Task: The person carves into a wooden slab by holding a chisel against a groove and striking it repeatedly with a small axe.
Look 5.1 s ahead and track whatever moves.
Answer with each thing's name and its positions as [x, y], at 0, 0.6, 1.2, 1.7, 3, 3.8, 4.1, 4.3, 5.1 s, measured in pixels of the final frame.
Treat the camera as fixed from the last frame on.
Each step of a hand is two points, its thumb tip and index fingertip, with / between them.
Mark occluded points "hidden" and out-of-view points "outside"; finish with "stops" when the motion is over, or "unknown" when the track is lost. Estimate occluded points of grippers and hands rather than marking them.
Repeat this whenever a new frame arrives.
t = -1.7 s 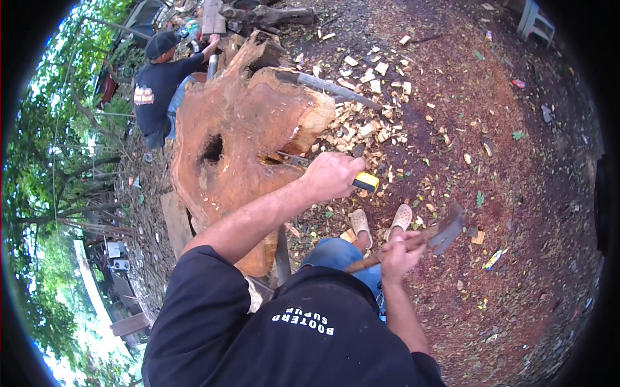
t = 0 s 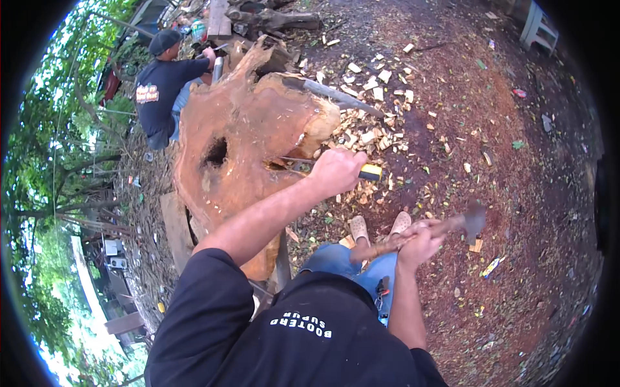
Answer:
chisel with yellow and black handle: [367, 171] [370, 173] [361, 171] [342, 170] [369, 191] [367, 176] [366, 174] [362, 172] [385, 196]
claw hammer with wooden handle: [436, 230] [376, 213] [403, 216] [416, 221] [419, 234] [385, 219] [370, 217] [403, 220] [420, 238]
left hand: [357, 168]/[357, 161] [360, 172]/[358, 165] [355, 169]/[352, 161] [353, 168]/[339, 163] [363, 186]/[362, 177] [357, 173]/[357, 164] [356, 173]/[356, 164] [350, 172]/[349, 163] [374, 196]/[374, 186]
right hand: [411, 222]/[418, 214] [379, 222]/[380, 215] [386, 217]/[391, 208] [405, 222]/[410, 214] [406, 236]/[409, 230] [376, 221]/[380, 214] [371, 219]/[373, 213] [384, 216]/[391, 209] [410, 237]/[413, 233]

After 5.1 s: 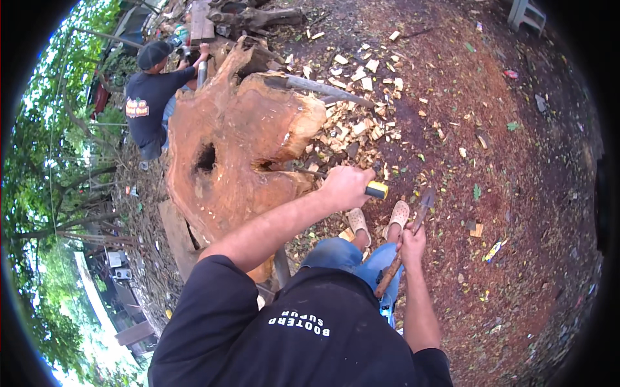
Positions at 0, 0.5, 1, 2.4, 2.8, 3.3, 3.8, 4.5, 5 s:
chisel with yellow and black handle: [374, 189] [360, 182] [363, 169] [343, 169] [355, 151] [358, 142] [352, 140] [351, 150] [349, 160]
claw hammer with wooden handle: [415, 226] [410, 227] [384, 214] [428, 211] [425, 203] [425, 186] [421, 165] [399, 173] [425, 174]
left hand: [363, 189]/[362, 179] [350, 181]/[353, 172] [353, 171]/[354, 159] [345, 170]/[335, 156] [358, 157]/[342, 142] [363, 148]/[344, 138] [360, 144]/[338, 140] [356, 154]/[338, 146] [347, 166]/[335, 153]
right hand: [405, 226]/[407, 222] [401, 229]/[404, 222] [377, 213]/[380, 207] [419, 214]/[419, 210] [417, 209]/[417, 204] [418, 193]/[417, 188] [407, 176]/[407, 170] [396, 184]/[394, 177] [409, 183]/[410, 176]

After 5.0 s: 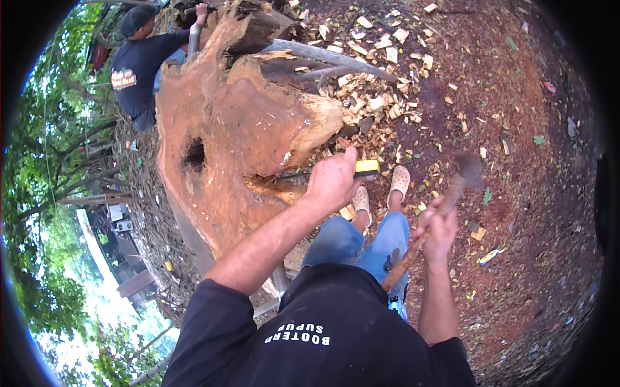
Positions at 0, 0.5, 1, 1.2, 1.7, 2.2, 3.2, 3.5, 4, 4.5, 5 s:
chisel with yellow and black handle: [364, 168] [365, 171] [364, 181] [357, 181] [354, 187] [353, 193] [371, 146] [372, 150] [368, 170] [366, 178] [389, 175]
claw hammer with wooden handle: [445, 206] [435, 222] [374, 225] [417, 221] [426, 229] [407, 221] [441, 206] [400, 195] [417, 200] [396, 212] [428, 218]
left hand: [361, 175]/[349, 158] [368, 178]/[350, 162] [365, 186]/[351, 167] [359, 187]/[344, 170] [352, 194]/[343, 176] [344, 198]/[342, 182] [369, 154]/[357, 141] [366, 157]/[355, 144] [357, 174]/[354, 159] [354, 183]/[349, 166] [377, 181]/[373, 166]
right hand: [426, 211]/[428, 202] [405, 221]/[408, 211] [384, 226]/[386, 216] [397, 225]/[401, 214] [400, 229]/[404, 221] [397, 221]/[401, 213] [429, 212]/[431, 204] [397, 205]/[396, 196] [406, 209]/[407, 198] [382, 219]/[382, 212] [417, 225]/[419, 216]

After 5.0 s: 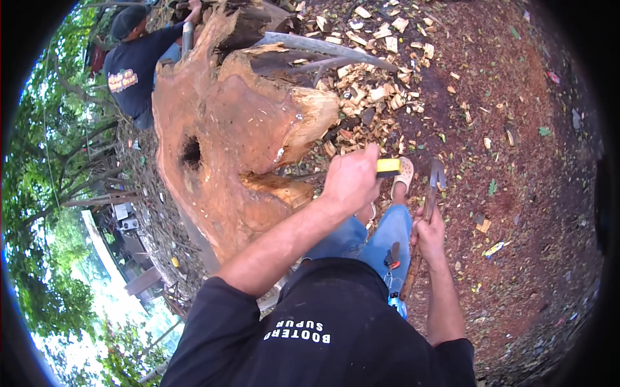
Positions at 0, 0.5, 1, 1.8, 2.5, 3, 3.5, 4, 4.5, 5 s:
chisel with yellow and black handle: [386, 167] [386, 162] [363, 176] [383, 159] [366, 185] [383, 152] [378, 138] [377, 130] [380, 140] [369, 159]
claw hammer with wooden handle: [428, 210] [432, 210] [388, 220] [444, 203] [408, 209] [447, 192] [457, 181] [481, 148] [445, 169] [402, 196]
left hand: [373, 174]/[368, 159] [376, 170]/[366, 153] [352, 182]/[350, 169] [372, 167]/[364, 153] [349, 186]/[350, 171] [369, 160]/[363, 144] [369, 148]/[356, 131] [363, 142]/[354, 127] [362, 152]/[355, 133] [353, 165]/[349, 148]
right hand: [417, 218]/[418, 209] [416, 213]/[417, 201] [394, 224]/[395, 215] [419, 213]/[421, 203] [398, 215]/[398, 204] [434, 202]/[435, 190] [447, 191]/[446, 178] [466, 155]/[466, 139] [423, 184]/[422, 169] [404, 204]/[400, 190]

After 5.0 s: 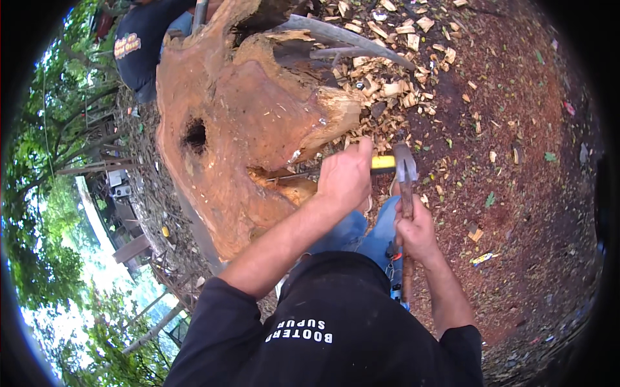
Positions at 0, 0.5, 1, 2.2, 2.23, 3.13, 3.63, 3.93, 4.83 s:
chisel with yellow and black handle: [381, 164] [403, 148] [390, 145] [372, 178] [372, 180] [356, 200] [353, 203] [349, 200] [371, 143]
claw hammer with wooden handle: [407, 205] [445, 196] [441, 185] [426, 211] [409, 223] [385, 232] [394, 254] [391, 242] [464, 227]
left hand: [364, 168]/[362, 151] [382, 159]/[380, 140] [369, 151]/[367, 135] [354, 180]/[352, 162] [355, 181]/[353, 164] [339, 194]/[342, 180] [336, 197]/[341, 184] [335, 194]/[341, 182] [369, 146]/[352, 134]
right hand: [407, 213]/[405, 198] [435, 206]/[435, 191] [435, 195]/[433, 181] [403, 223]/[404, 207] [398, 225]/[399, 209] [376, 233]/[376, 227] [377, 249]/[383, 241] [377, 238]/[381, 231] [442, 227]/[450, 213]

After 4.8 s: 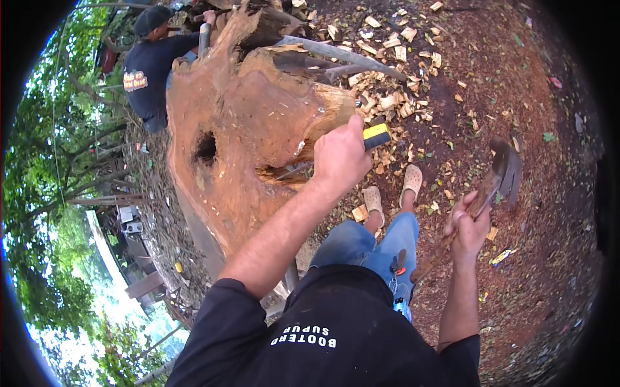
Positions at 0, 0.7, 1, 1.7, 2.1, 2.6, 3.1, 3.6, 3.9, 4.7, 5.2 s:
chisel with yellow and black handle: [374, 136] [378, 173] [376, 175] [369, 183] [366, 187] [365, 157] [385, 153] [371, 133] [371, 134] [382, 165] [375, 172]
claw hammer with wooden handle: [478, 204] [421, 204] [401, 210] [389, 223] [384, 223] [436, 224] [439, 215] [415, 179] [455, 161] [435, 210] [401, 213]
left hand: [372, 140]/[355, 130] [361, 174]/[358, 159] [360, 175]/[359, 160] [358, 183]/[358, 167] [352, 187]/[354, 172] [363, 160]/[357, 149] [383, 155]/[369, 140] [378, 137]/[357, 132] [372, 139]/[355, 132] [370, 171]/[364, 154] [364, 175]/[360, 161]
right hand: [455, 209]/[460, 193] [406, 217]/[407, 203] [398, 217]/[397, 208] [385, 224]/[383, 213] [383, 223]/[384, 218] [424, 227]/[428, 216] [429, 221]/[430, 210] [412, 192]/[409, 179] [444, 166]/[445, 153] [420, 215]/[423, 200] [398, 222]/[396, 212]

